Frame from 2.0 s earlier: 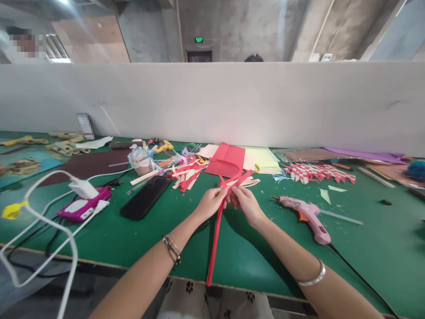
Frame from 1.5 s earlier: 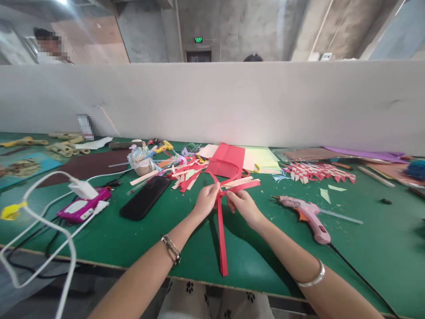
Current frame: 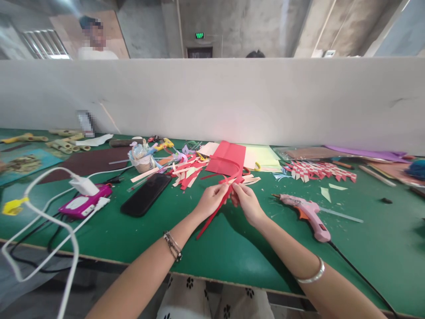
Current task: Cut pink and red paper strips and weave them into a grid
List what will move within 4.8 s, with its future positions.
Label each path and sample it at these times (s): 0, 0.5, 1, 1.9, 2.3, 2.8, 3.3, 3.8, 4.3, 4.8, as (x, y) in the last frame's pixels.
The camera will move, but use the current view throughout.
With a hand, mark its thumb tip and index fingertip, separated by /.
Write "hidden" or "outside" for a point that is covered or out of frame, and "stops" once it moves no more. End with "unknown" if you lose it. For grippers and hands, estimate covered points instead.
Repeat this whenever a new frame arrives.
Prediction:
red paper strip: (220, 202) (220, 202) (224, 202) (223, 199) (222, 192) (229, 185) (229, 186) (231, 184) (231, 182) (233, 181)
left hand: (226, 183)/(226, 198) (223, 181)/(216, 195) (227, 185)/(223, 201) (227, 186)/(221, 199) (220, 180)/(216, 194) (226, 184)/(225, 203) (227, 185)/(220, 199) (227, 184)/(222, 197) (226, 183)/(218, 196) (228, 187)/(221, 201)
right hand: (231, 182)/(234, 196) (226, 191)/(232, 202) (227, 187)/(232, 199) (227, 187)/(232, 198) (226, 190)/(231, 200) (226, 186)/(229, 199) stops

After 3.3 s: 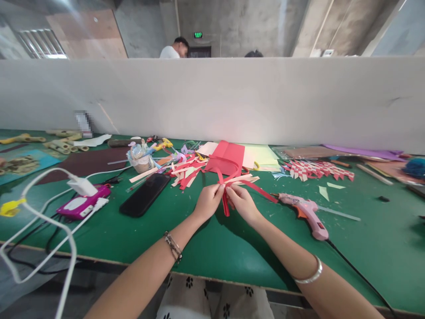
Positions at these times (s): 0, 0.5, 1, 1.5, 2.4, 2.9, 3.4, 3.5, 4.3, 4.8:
red paper strip: (227, 186) (230, 183) (230, 182) (231, 180) (233, 179) (241, 181) (243, 178) (246, 179) (258, 136) (241, 146)
red paper strip: hidden hidden hidden hidden hidden hidden hidden (220, 170) (225, 208) (225, 208)
left hand: (225, 185)/(219, 198) (226, 184)/(221, 197) (224, 183)/(217, 196) (227, 186)/(220, 200) (223, 183)/(218, 196) (222, 182)/(217, 195) (221, 182)/(216, 196) (224, 187)/(218, 201) (240, 177)/(246, 179) (245, 192)/(248, 193)
right hand: (225, 187)/(232, 198) (230, 185)/(234, 197) (226, 186)/(232, 198) (228, 185)/(232, 196) (229, 184)/(232, 197) (224, 187)/(228, 199) (227, 184)/(231, 196) (228, 183)/(234, 195) (275, 133)/(273, 156) (253, 137)/(255, 155)

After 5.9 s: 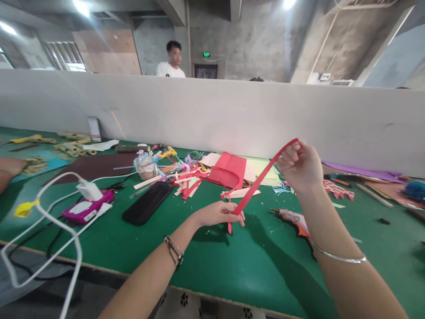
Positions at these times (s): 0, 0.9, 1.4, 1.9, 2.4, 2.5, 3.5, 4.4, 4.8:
red paper strip: (263, 175) (230, 188) (234, 192) (244, 187) (247, 191) (239, 191) (232, 196) stops
left hand: (241, 218)/(243, 227) (232, 191)/(236, 201) (233, 192)/(233, 203) (240, 200)/(239, 214) (238, 201)/(235, 210) (230, 191)/(230, 199) (231, 191)/(230, 198) (231, 192)/(230, 193) (229, 190)/(230, 193)
right hand: (298, 142)/(301, 150) (230, 195)/(234, 207) (239, 191)/(235, 199) (239, 192)/(240, 199) (247, 188)/(247, 191) (245, 189)/(246, 191) (233, 201)/(230, 208) (236, 197)/(231, 205) (236, 196)/(232, 205)

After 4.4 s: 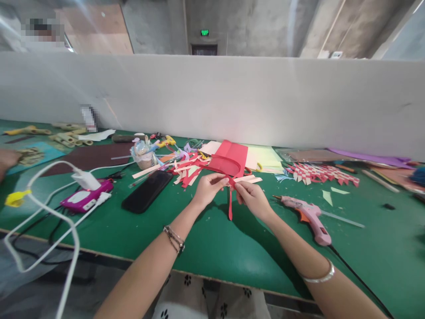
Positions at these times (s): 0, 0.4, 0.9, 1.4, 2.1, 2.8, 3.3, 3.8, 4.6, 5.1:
red paper strip: (231, 181) (231, 180) (228, 179) (226, 178) (224, 171) (225, 167) (223, 179) (220, 187) (218, 188) (217, 189)
left hand: (231, 179)/(229, 181) (228, 177)/(229, 181) (224, 174)/(225, 180) (220, 171)/(221, 176) (203, 162)/(203, 163) (202, 161)/(204, 164) (215, 175)/(218, 182) (216, 186)/(219, 191) (213, 187)/(215, 193) (210, 187)/(210, 194)
right hand: (235, 184)/(231, 193) (235, 184)/(232, 192) (234, 185)/(230, 192) (234, 186)/(231, 192) (245, 176)/(242, 179) (250, 169)/(245, 173) (231, 185)/(225, 176) (222, 191)/(218, 201) (222, 192)/(219, 201) (226, 193)/(223, 202)

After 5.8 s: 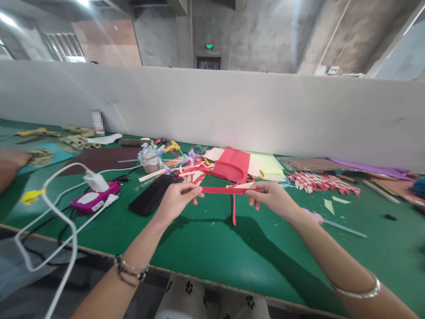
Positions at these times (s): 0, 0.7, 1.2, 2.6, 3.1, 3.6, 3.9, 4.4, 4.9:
red paper strip: (222, 191) (220, 187) (221, 198) (218, 200) (220, 199) (221, 199) (219, 195) (219, 191) (219, 188)
left hand: (203, 187)/(204, 196) (196, 187)/(197, 193) (216, 200)/(219, 204) (216, 201)/(221, 202) (215, 199)/(220, 198) (217, 199)/(222, 201) (212, 193)/(214, 200) (199, 187)/(202, 196) (195, 187)/(197, 196)
right hand: (244, 192)/(245, 197) (248, 185)/(242, 190) (222, 200)/(220, 207) (222, 201)/(225, 214) (224, 200)/(224, 214) (223, 200)/(225, 214) (227, 197)/(226, 209) (240, 193)/(240, 202) (244, 186)/(244, 193)

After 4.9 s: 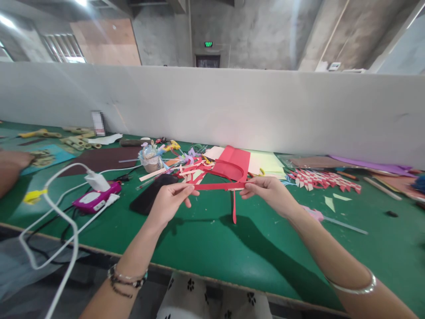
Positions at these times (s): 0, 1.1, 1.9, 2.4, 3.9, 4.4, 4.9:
red paper strip: (219, 186) (213, 194) (217, 182) (215, 182) (219, 204) (209, 193) (214, 189)
red paper strip: (234, 206) (234, 206) (234, 206) (234, 206) (234, 206) (237, 202) (244, 188)
left hand: (195, 186)/(197, 194) (199, 191)/(200, 200) (191, 183)/(192, 191) (186, 182)/(188, 189) (226, 206)/(228, 208) (208, 195)/(208, 204) (235, 183)/(241, 186)
right hand: (244, 184)/(243, 191) (228, 196)/(232, 207) (242, 179)/(239, 183) (246, 179)/(238, 181) (231, 186)/(229, 195) (231, 180)/(228, 181) (246, 170)/(239, 167)

